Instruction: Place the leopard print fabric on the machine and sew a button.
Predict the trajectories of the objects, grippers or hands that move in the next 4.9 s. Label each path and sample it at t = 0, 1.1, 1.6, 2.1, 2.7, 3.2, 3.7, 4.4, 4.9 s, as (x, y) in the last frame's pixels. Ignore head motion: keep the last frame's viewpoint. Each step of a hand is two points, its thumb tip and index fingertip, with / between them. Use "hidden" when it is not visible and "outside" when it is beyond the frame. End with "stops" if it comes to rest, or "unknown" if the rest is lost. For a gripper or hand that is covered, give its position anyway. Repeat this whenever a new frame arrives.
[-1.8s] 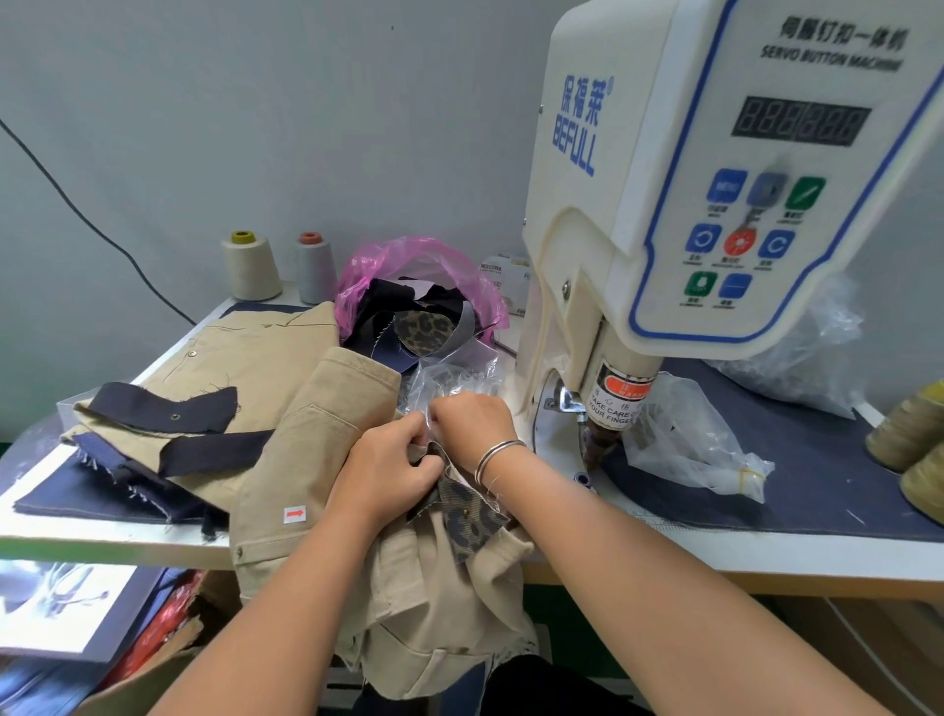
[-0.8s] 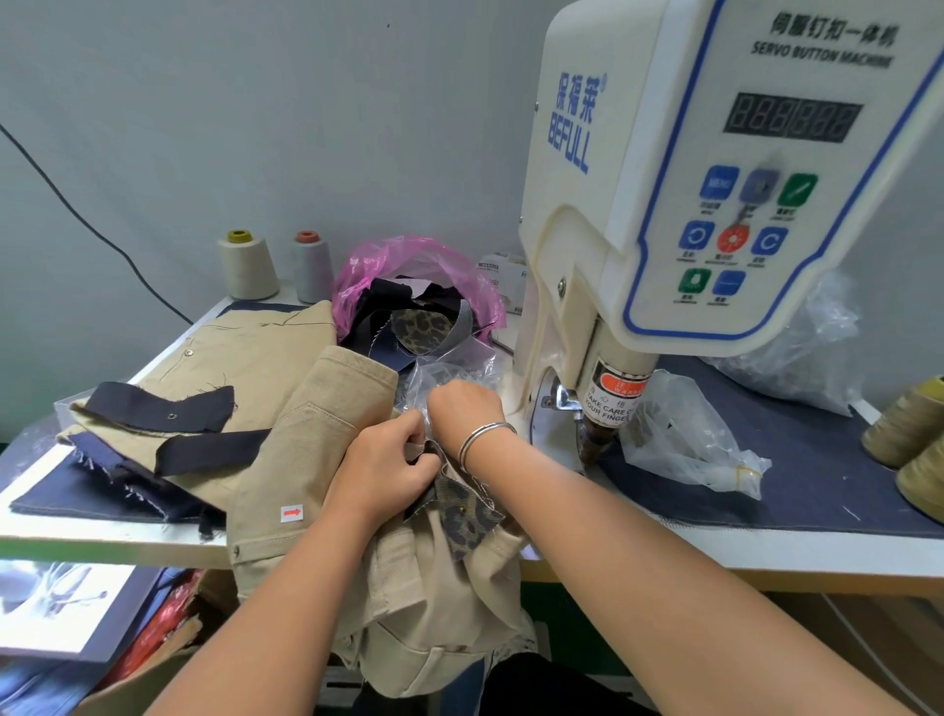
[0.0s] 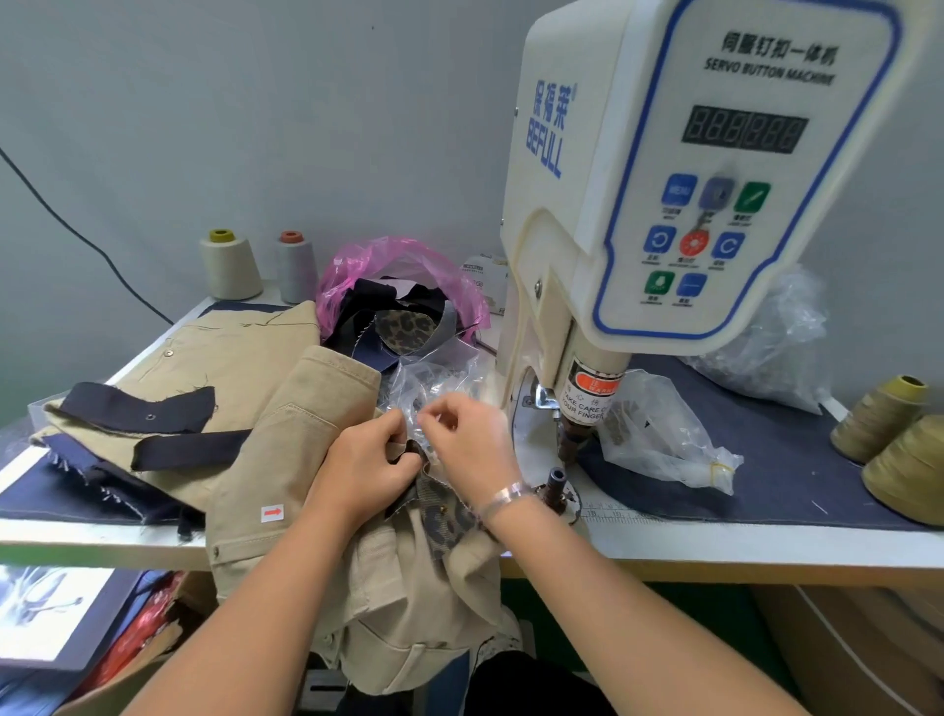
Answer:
khaki shorts: (361, 546) (361, 536) (354, 544) (399, 599) (440, 586) (462, 596) (497, 594) (533, 578) (533, 579)
leopard print fabric piece: (445, 517) (439, 510) (419, 486) (498, 523) (604, 574) (592, 571) (604, 535) (619, 492) (617, 486)
left hand: (412, 458)/(391, 452) (411, 456)/(392, 453) (416, 441)/(404, 433) (466, 465)/(453, 453) (475, 482)/(455, 487) (545, 522)/(488, 519) (524, 507)/(503, 526) (543, 472)/(529, 500) (538, 473)/(531, 490)
right hand: (421, 414)/(418, 423) (558, 469)/(554, 467) (415, 528)/(457, 434) (540, 529)/(520, 530) (569, 513)/(548, 521) (566, 506)/(574, 529) (592, 486)/(611, 525) (620, 443)/(604, 468) (617, 442)/(607, 467)

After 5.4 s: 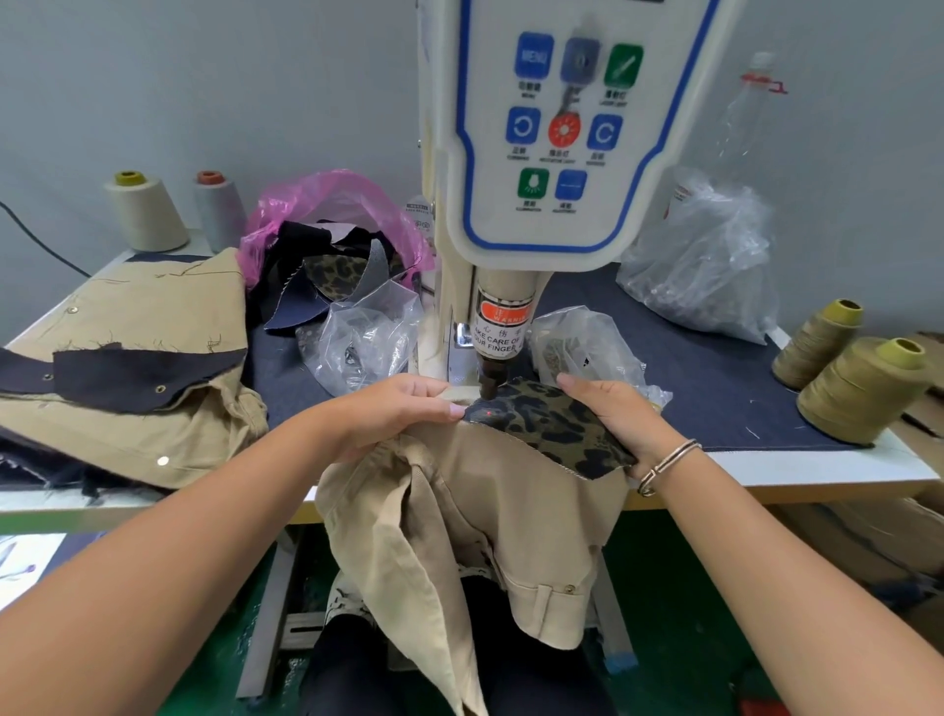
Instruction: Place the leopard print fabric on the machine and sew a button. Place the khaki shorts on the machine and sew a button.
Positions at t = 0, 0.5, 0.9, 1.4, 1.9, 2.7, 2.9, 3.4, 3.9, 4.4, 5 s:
khaki shorts: (465, 517) (459, 524) (468, 554) (436, 567) (439, 534) (306, 454) (294, 470) (273, 466) stops
leopard print fabric piece: (549, 425) (548, 446) (562, 494) (530, 455) (593, 403) (461, 463) (461, 473) stops
left hand: (467, 414)/(460, 426) (463, 436)/(474, 447) (487, 448)/(491, 458) (436, 441)/(444, 428) (340, 519)/(350, 519) (254, 332)/(276, 311) (282, 355)/(301, 338) (258, 371)/(286, 357) stops
right hand: (553, 382)/(540, 403) (550, 404)/(542, 432) (486, 431)/(524, 466) (513, 405)/(494, 423) (589, 312)/(538, 326) (615, 348)/(604, 357) (595, 355)/(585, 366) (585, 375)/(579, 369) (587, 386)/(577, 366) (588, 344)/(607, 365) (496, 389)/(482, 414)

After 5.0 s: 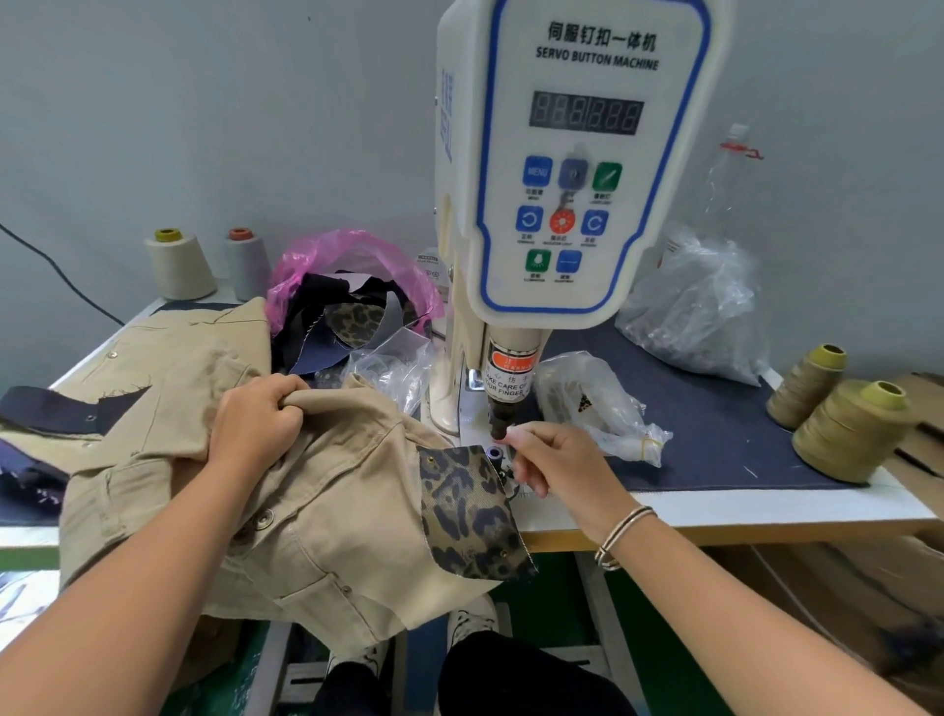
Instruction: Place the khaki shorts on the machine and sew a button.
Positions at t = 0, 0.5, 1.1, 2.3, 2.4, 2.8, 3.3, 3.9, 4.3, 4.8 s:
leopard print fabric piece: (469, 514) (471, 513) (469, 512) (471, 513) (471, 514) (471, 525) (451, 564) (457, 549) (449, 556) (454, 545)
left hand: (286, 411)/(310, 399) (286, 411)/(311, 399) (287, 410)/(312, 398) (290, 410)/(310, 403) (291, 411)/(311, 404) (292, 434)/(328, 439) (308, 438)/(344, 392) (327, 440)/(323, 451) stops
right hand: (504, 429)/(491, 453) (497, 434)/(480, 449) (497, 441)/(481, 447) (497, 442)/(480, 446) (498, 443)/(481, 444) (509, 453)/(482, 441) (361, 431)/(373, 397) (385, 399)/(377, 402) (378, 395)/(373, 381) (420, 475)/(418, 487)

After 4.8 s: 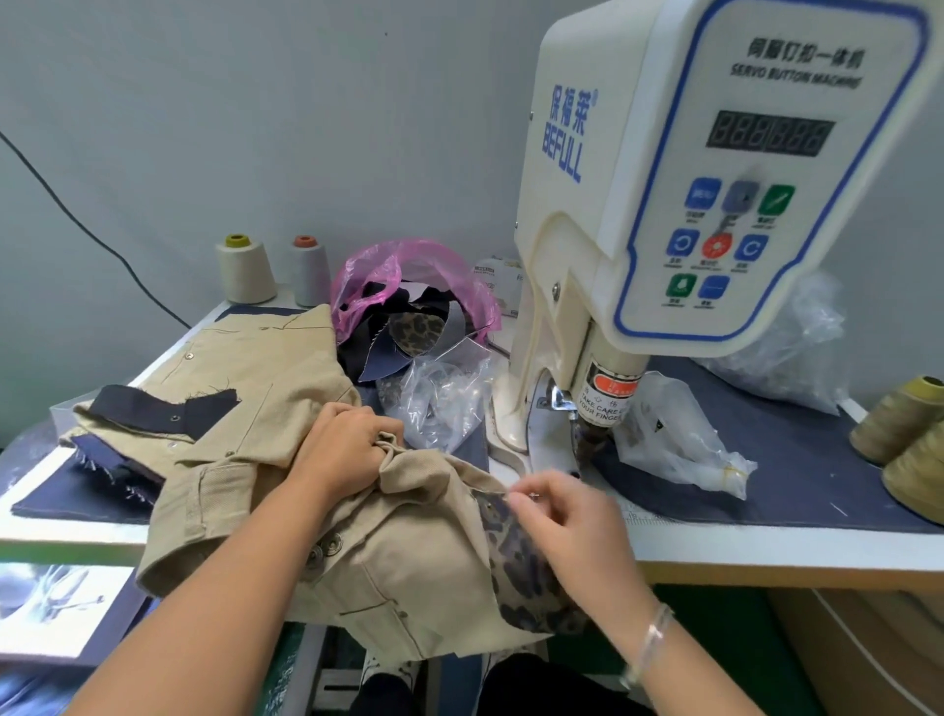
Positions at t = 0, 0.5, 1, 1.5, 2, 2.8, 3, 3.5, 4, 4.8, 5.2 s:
khaki shorts: (361, 520) (358, 521) (358, 520) (362, 522) (355, 516) (359, 514) (358, 509) (338, 527) (330, 515) (319, 516) (307, 527)
leopard print fabric piece: (524, 568) (534, 562) (533, 561) (531, 570) (521, 574) (534, 572) (529, 580) (545, 544) (519, 618) (522, 595) (522, 592)
leopard print fabric piece: (416, 331) (416, 331) (416, 331) (416, 331) (414, 338) (377, 257) (374, 349) (383, 439) (361, 478) (381, 528) (366, 474)
left hand: (397, 449)/(391, 463) (398, 445)/(392, 459) (402, 445)/(392, 460) (403, 444)/(393, 456) (403, 439)/(395, 450) (375, 401)/(379, 394) (356, 383)/(356, 387) (355, 407)/(372, 396) (254, 445)/(231, 431) (354, 407)/(350, 419) (374, 396)/(360, 429)
right hand: (504, 497)/(501, 509) (575, 473)/(583, 482) (596, 479)/(578, 464) (415, 349)/(408, 334) (416, 354)/(434, 353) (412, 259)/(402, 273) (407, 310)/(389, 309) (387, 489)/(391, 486) (416, 471)/(417, 466) (421, 459)/(410, 461) (382, 435)/(374, 436)

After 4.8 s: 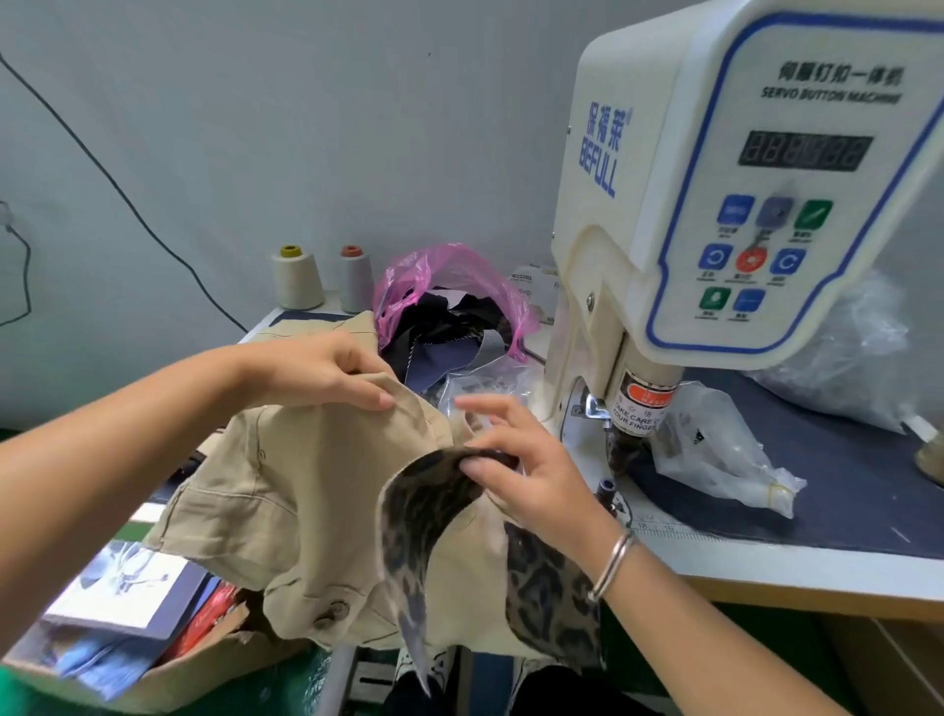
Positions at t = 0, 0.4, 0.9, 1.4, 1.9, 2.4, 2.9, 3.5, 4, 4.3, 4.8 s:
khaki shorts: (361, 509) (351, 519) (446, 614) (541, 641) (591, 645) (579, 636) (548, 633) (541, 606) (538, 599) (534, 598) (530, 597)
leopard print fabric piece: (552, 598) (552, 595) (656, 695) outside (763, 699) (788, 679) (752, 683) (730, 635) (707, 643) (702, 652) (693, 648)
leopard print fabric piece: (417, 524) (405, 473) (501, 539) (592, 540) (665, 537) (601, 514) (579, 548) (538, 484) stops
left hand: (395, 409)/(391, 421) (414, 399)/(400, 430) (491, 499)/(467, 505) (511, 579)/(483, 557) (512, 514)/(541, 544) (536, 519)/(531, 525) (519, 537)/(489, 533) (465, 473)/(447, 474) (463, 478)/(464, 477) (458, 473)/(461, 473) (464, 478)/(465, 469)
right hand: (456, 460)/(447, 462) (421, 436)/(413, 437) (555, 505)/(557, 496) (654, 495)/(637, 486) (714, 479)/(679, 482) (681, 501)/(683, 502) (646, 556)/(659, 570) (623, 478)/(604, 464) (631, 481)/(636, 469) (631, 483)/(641, 471) (627, 482)/(641, 475)

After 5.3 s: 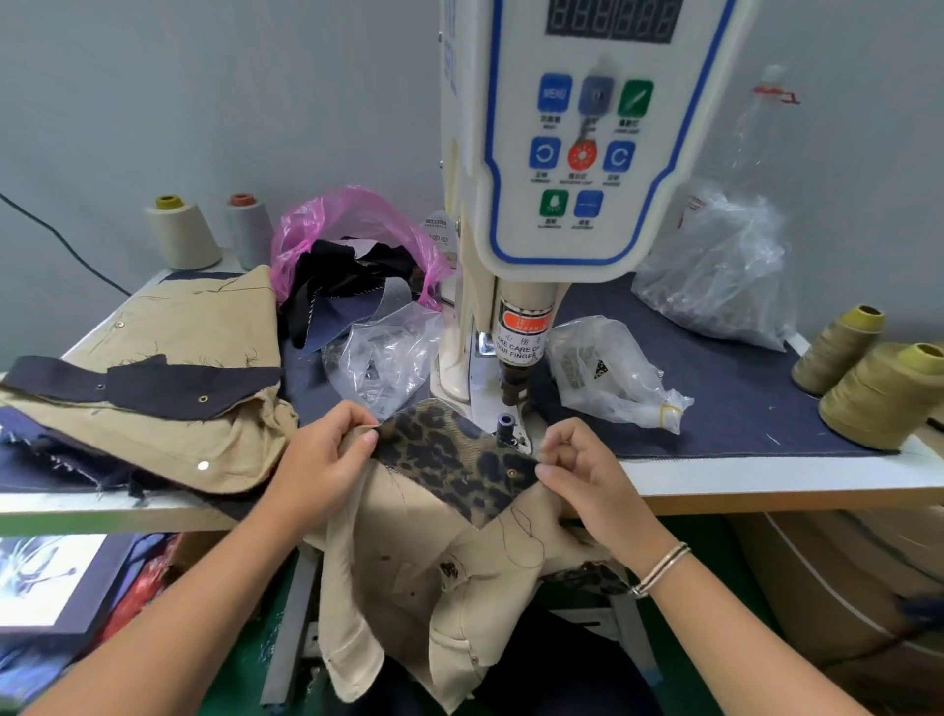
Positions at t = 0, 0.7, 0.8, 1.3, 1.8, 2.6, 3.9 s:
khaki shorts: (435, 561) (423, 569) stops
leopard print fabric piece: (590, 577) (559, 588) stops
leopard print fabric piece: (450, 461) (449, 479) stops
right hand: (533, 470)/(538, 457) (589, 355)/(589, 357) (587, 352)/(587, 357) (586, 364)/(586, 364) (588, 359)/(583, 357) (566, 369)/(563, 372) (502, 419)/(501, 415)

